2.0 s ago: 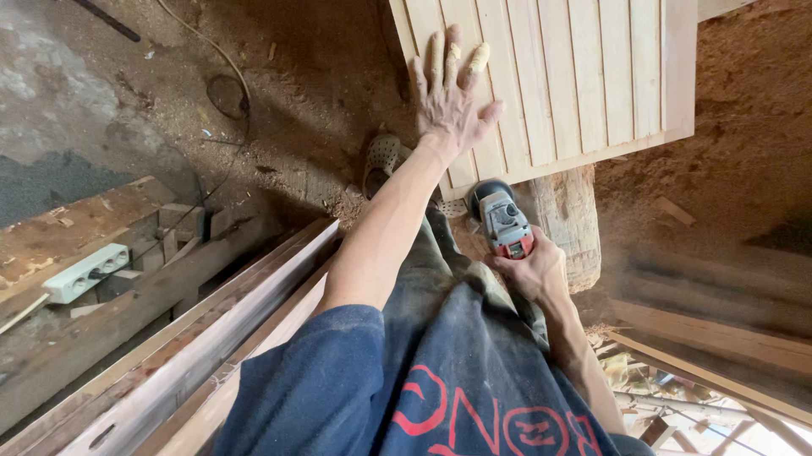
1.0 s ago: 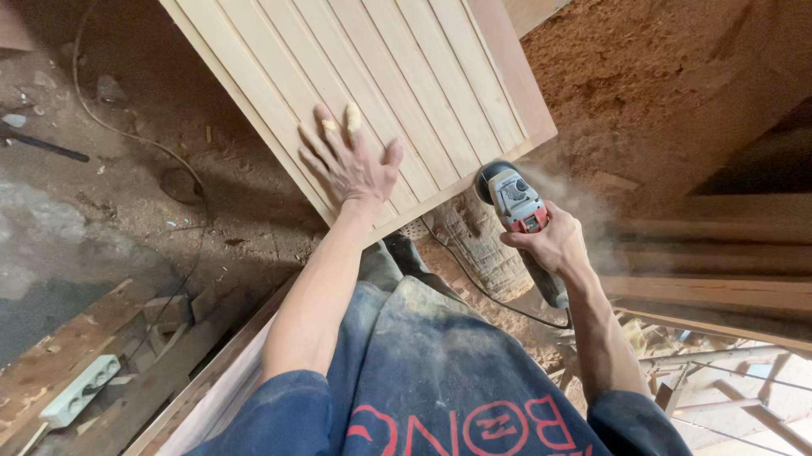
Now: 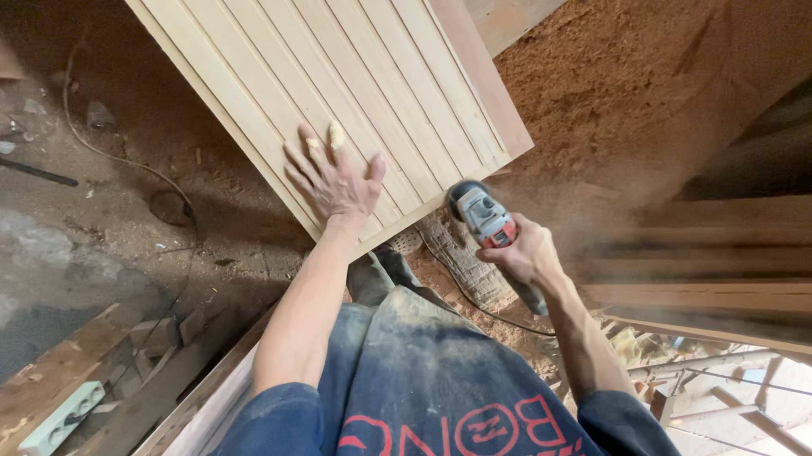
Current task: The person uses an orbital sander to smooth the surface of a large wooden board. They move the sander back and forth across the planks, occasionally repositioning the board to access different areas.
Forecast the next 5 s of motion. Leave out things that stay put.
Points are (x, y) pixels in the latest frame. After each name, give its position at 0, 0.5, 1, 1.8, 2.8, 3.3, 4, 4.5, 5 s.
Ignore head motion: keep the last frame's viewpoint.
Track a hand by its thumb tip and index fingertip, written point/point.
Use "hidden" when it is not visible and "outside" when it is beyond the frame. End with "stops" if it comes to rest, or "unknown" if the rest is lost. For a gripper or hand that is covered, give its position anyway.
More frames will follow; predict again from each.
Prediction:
grey and red corded sander: (497, 236) (558, 200) (459, 277) (400, 311) (463, 282) (554, 230) (534, 240) (569, 202) (471, 263)
long grooved pale wooden board: (343, 95) (344, 92) (397, 142) (415, 153) (410, 146) (381, 106) (349, 30) (321, 11) (347, 74)
left hand: (379, 156)/(328, 124) (381, 153)/(331, 122) (391, 160)/(347, 125) (400, 174)/(355, 134) (408, 169)/(363, 130) (421, 169)/(375, 134) (428, 168)/(382, 134) (423, 165)/(372, 136) (413, 148)/(361, 115)
right hand: (483, 256)/(502, 223) (535, 212)/(548, 201) (440, 297)/(458, 268) (387, 333)/(404, 296) (444, 301)/(459, 273) (534, 242)/(548, 227) (520, 257)/(531, 240) (554, 222)/(566, 207) (464, 288)/(477, 251)

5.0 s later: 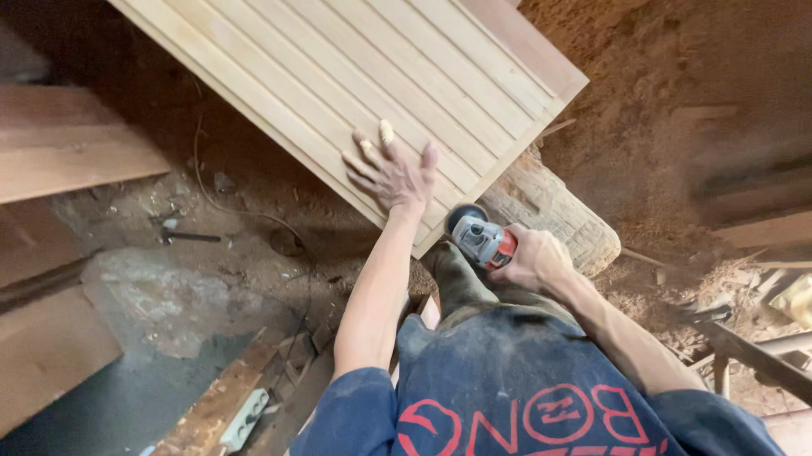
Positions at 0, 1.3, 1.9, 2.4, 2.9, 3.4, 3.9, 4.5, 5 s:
grey and red corded sander: (499, 250) (596, 178) (637, 141) (560, 181) (477, 224) (342, 141) (498, 228) outside (416, 96)
long grooved pale wooden board: (362, 89) (344, 63) outside outside outside outside outside outside outside
left hand: (431, 144)/(380, 123) (435, 154)/(389, 127) (396, 153)/(350, 168) (441, 120)/(422, 136) (288, 137)/(280, 125) (257, 39)/outside outside outside outside
right hand: (490, 275)/(507, 237) (576, 193)/(591, 181) (608, 126)/(604, 120) unknown

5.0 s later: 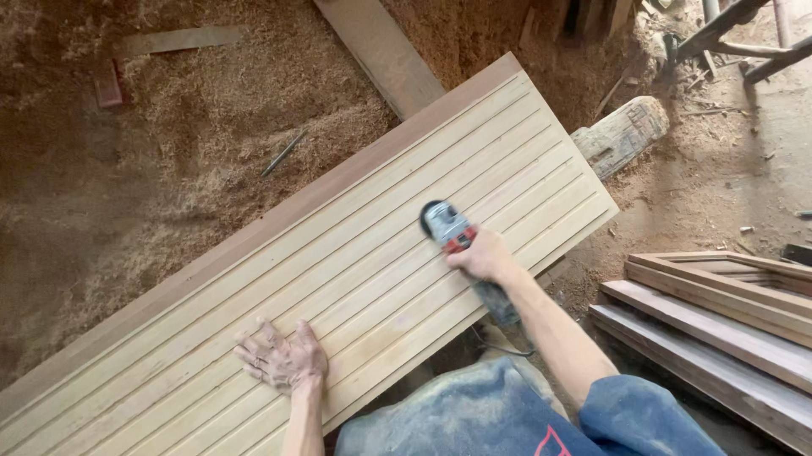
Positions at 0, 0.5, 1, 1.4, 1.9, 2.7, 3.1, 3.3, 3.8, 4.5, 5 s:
grey and red corded sander: (461, 242) (558, 200) (475, 222) (360, 263) (213, 294) (395, 161) (235, 247) (176, 294) (253, 264) (531, 111) (556, 207)
long grooved pale wooden board: (260, 310) (273, 309) (202, 392) (122, 443) (116, 448) (130, 414) (120, 441) (130, 432) (143, 415) (231, 361) (169, 427)
left hand: (304, 321)/(259, 318) (307, 316)/(262, 312) (300, 323)/(251, 320) (283, 329)/(238, 326) (288, 336)/(238, 331) (280, 330)/(233, 328) (282, 324)/(232, 324) (281, 328)/(242, 323) (285, 334)/(238, 332) (290, 328)/(244, 325) (256, 332)/(211, 349)
right hand: (449, 261)/(465, 236) (543, 211)/(551, 212) (463, 238)/(469, 230) (350, 285)/(360, 267) (202, 322)/(214, 303) (382, 174)/(389, 167) (227, 270)/(248, 255) (163, 321)/(191, 293) (245, 291)/(260, 270) (516, 124)/(520, 121) (585, 186)/(544, 195)

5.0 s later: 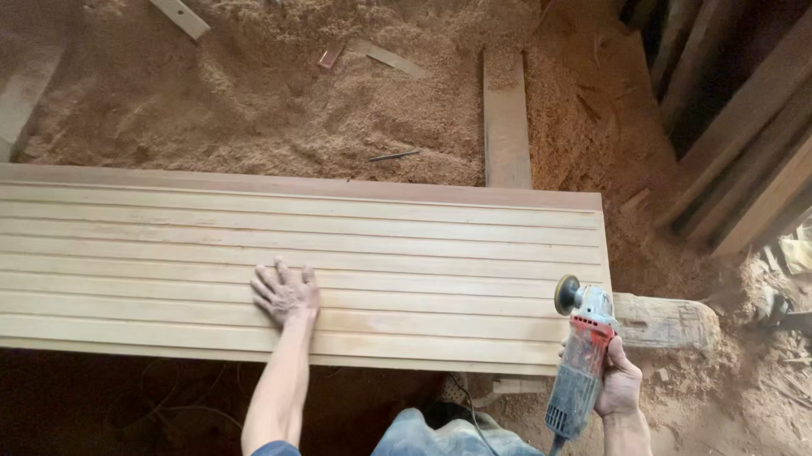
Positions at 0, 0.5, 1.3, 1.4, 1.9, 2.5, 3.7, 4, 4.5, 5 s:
grey and red corded sander: (587, 341) (632, 397) (558, 288) (550, 277) (514, 223) (514, 340) (624, 309) (612, 356) (514, 366) (431, 313)
long grooved pale wooden board: (228, 269) (289, 262) (270, 248) (258, 258) (227, 317) (204, 436) (259, 279) (271, 248) (228, 205) (245, 177)
left hand: (311, 269)/(278, 258) (468, 397)/(459, 383) (516, 309)/(511, 325) (506, 317)/(500, 332) (465, 445)/outside outside (493, 309)/(458, 274) (457, 273)/(446, 239) (377, 240)/(365, 202) (249, 172)/(204, 120)
right hand: (621, 337)/(582, 326) (678, 417)/(633, 390) (572, 248)/(561, 235) (558, 236)/(545, 224) (537, 252)/(520, 239) (544, 401)/(523, 378) (639, 367)/(613, 308) (596, 421)/(600, 369) (475, 408)/(508, 366) (384, 345)/(414, 314)

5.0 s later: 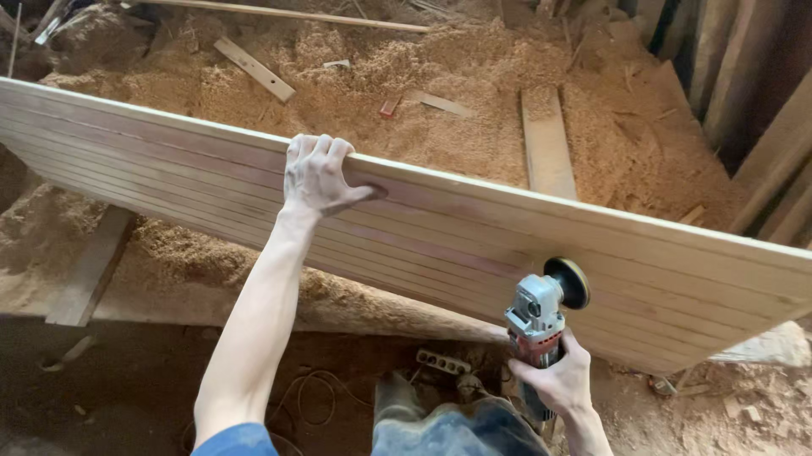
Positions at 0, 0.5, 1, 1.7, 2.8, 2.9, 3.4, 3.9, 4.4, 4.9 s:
grey and red corded sander: (538, 336) (424, 277) (410, 334) (386, 351) (367, 370) (376, 365) (364, 385) (364, 385) (364, 385) (357, 381)
long grooved pale wooden board: (343, 218) (311, 212) (323, 260) (298, 315) (279, 326) (279, 323) (284, 319) (306, 319) (288, 316) (311, 312)
left hand: (383, 196)/(347, 154) (390, 151)/(357, 122) (398, 210)/(380, 192) (317, 345)/(288, 325) (251, 385)/(255, 404) (251, 384)/(249, 412) (253, 385)/(253, 417) (270, 383)/(270, 411) (257, 410)/(265, 431) (253, 398)/(257, 427)
right hand: (514, 360)/(537, 327) (413, 300)/(446, 262) (394, 357)/(432, 327) (383, 383)/(400, 338) (372, 359)/(377, 346) (382, 344)/(386, 337) (410, 287)/(415, 279) (421, 262)/(444, 261) (396, 253)/(418, 247) (366, 372)/(381, 341)

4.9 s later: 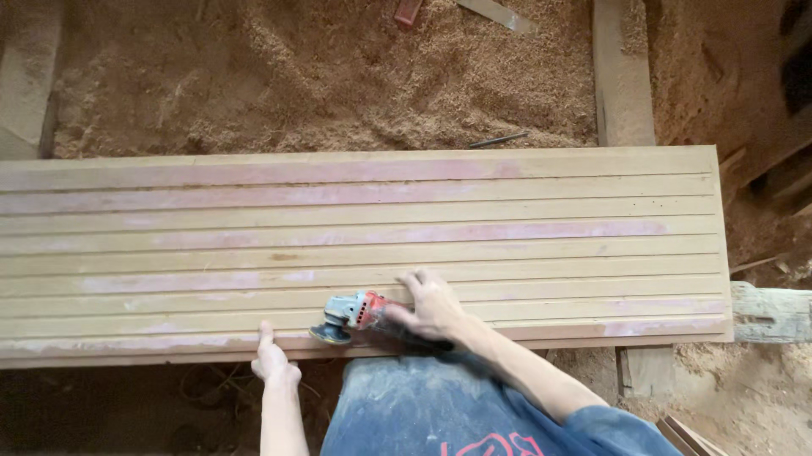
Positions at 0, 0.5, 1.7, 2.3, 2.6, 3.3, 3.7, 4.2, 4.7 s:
grey and red corded sander: (377, 313) (400, 303) (523, 289) (536, 256) (579, 224) (644, 192) (757, 202) (635, 178) (492, 175)
long grooved pale wooden board: (330, 253) (352, 257) (352, 257) (352, 257) (352, 257) (467, 217) (473, 222) (416, 219) (400, 214)
left hand: (263, 322)/(268, 342) (341, 335)/(346, 335) (529, 363)/(495, 326) (560, 323)/(527, 290) (523, 266)/(509, 243) (451, 238)/(417, 217) (450, 239)/(417, 220) (445, 244)/(427, 217) (445, 240)/(426, 214)
right hand: (391, 311)/(402, 276) (414, 345)/(411, 322) (512, 295)/(520, 284) (511, 257)/(532, 247) (560, 227)/(571, 221) (630, 196)/(632, 192) (737, 200)/(741, 199) (618, 181)/(624, 181) (481, 184)/(493, 175)

